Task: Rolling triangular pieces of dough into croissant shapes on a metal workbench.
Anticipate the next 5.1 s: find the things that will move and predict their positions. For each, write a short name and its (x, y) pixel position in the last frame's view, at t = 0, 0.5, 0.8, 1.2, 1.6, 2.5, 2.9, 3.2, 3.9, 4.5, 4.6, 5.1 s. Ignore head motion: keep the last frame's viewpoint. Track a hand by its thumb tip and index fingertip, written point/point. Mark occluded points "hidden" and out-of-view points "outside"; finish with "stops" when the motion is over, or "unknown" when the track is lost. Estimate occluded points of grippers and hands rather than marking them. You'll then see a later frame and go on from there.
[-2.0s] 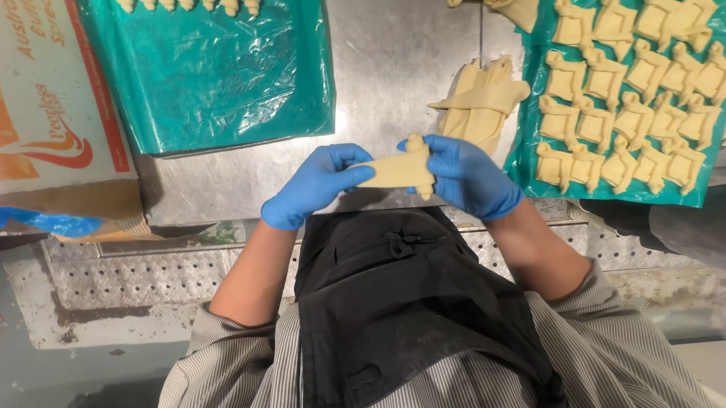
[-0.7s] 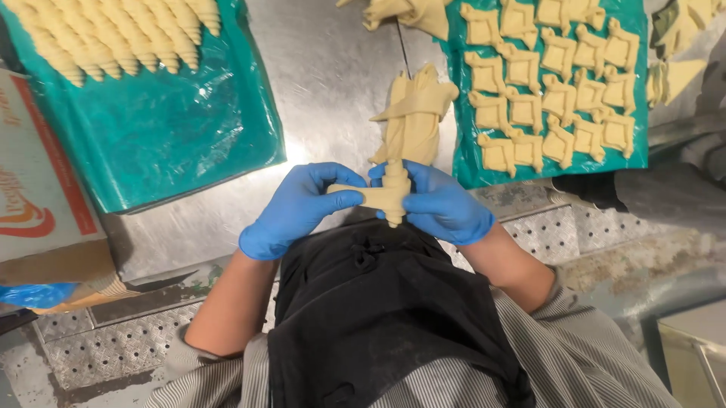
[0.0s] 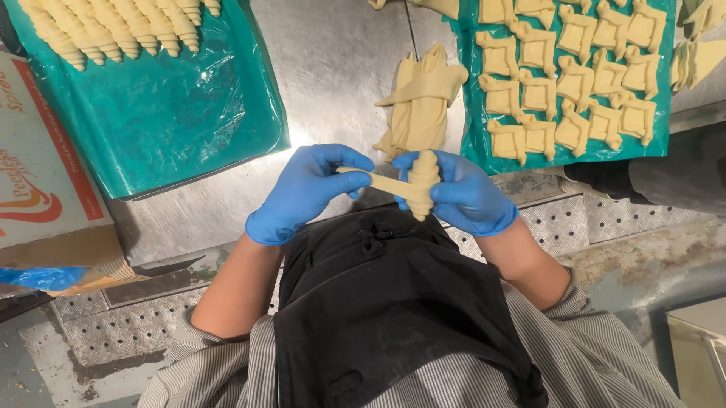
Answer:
rolled croissant dough piece: (419, 186) (409, 174) (398, 168) (354, 160) (270, 62) outside outside outside outside outside outside hidden
triangular croissant dough piece: (431, 85) (431, 85) (431, 85) (431, 85) (431, 85) (431, 85) (431, 85) (464, 62) (465, 106) (360, 159) (360, 168) (347, 144)
left hand: (368, 180)/(373, 170) (368, 175)/(374, 165) (361, 172)/(367, 162) (301, 156)/(310, 146) (205, 84)/(210, 75) outside (151, 22)/outside (273, 84)/(222, 39) (428, 146)/(406, 81) (350, 146)/(368, 143) (346, 143)/(369, 147) (278, 137)/(264, 121)
right hand: (433, 192)/(401, 161) (419, 191)/(391, 155) (404, 184)/(382, 146) (341, 159)/(321, 138) (241, 36)/(236, 13) outside (340, 33)/(350, 12) (421, 78)/(417, 65) (462, 102)/(460, 82) (371, 113)/(358, 147) (359, 111)/(342, 133) (331, 124)/(326, 126)

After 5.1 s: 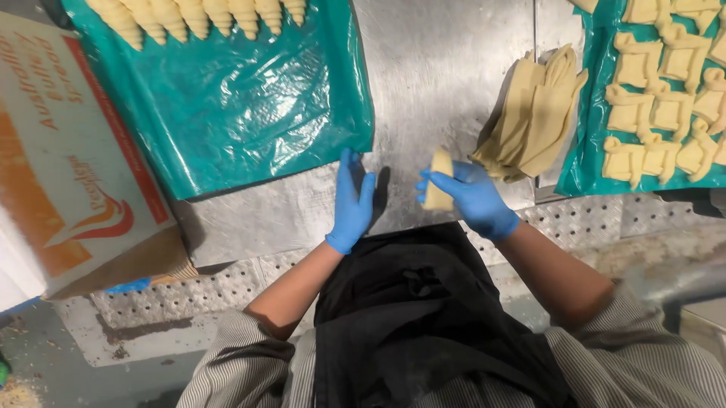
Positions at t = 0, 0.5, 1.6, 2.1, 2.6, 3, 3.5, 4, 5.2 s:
triangular croissant dough piece: (439, 181) (415, 129) (413, 129) (415, 129) (414, 132) (411, 128) (412, 126) (418, 115) (430, 186)
left hand: (378, 177)/(358, 153) (433, 221)/(436, 177) (405, 188)/(407, 169) (400, 191)/(409, 178) (404, 201)/(409, 180) (405, 203)/(406, 173) (405, 203)/(404, 174) (383, 197)/(372, 169) (398, 193)/(402, 181)
right hand: (437, 173)/(427, 169) (416, 76)/(408, 73) (425, 184)/(428, 168) (433, 187)/(422, 174) (423, 204)/(422, 184) (417, 204)/(419, 173) (417, 201)/(418, 170) (404, 188)/(406, 154) (454, 194)/(429, 168)

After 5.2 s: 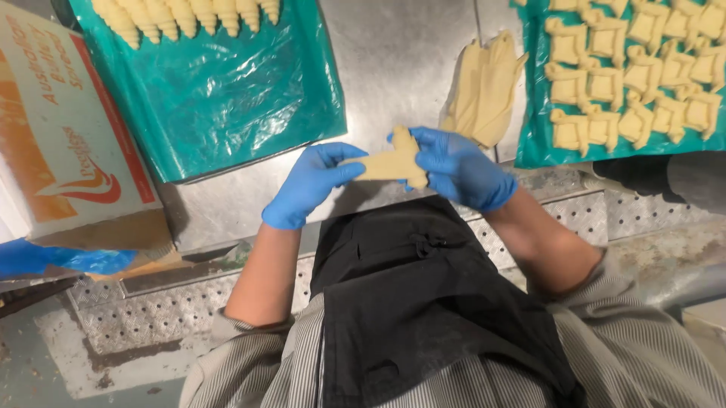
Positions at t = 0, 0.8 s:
triangular croissant dough piece: (396, 162) (553, 190)
left hand: (364, 163)/(368, 155) (511, 191)/(512, 182)
right hand: (414, 155)/(392, 139) (572, 201)/(534, 169)

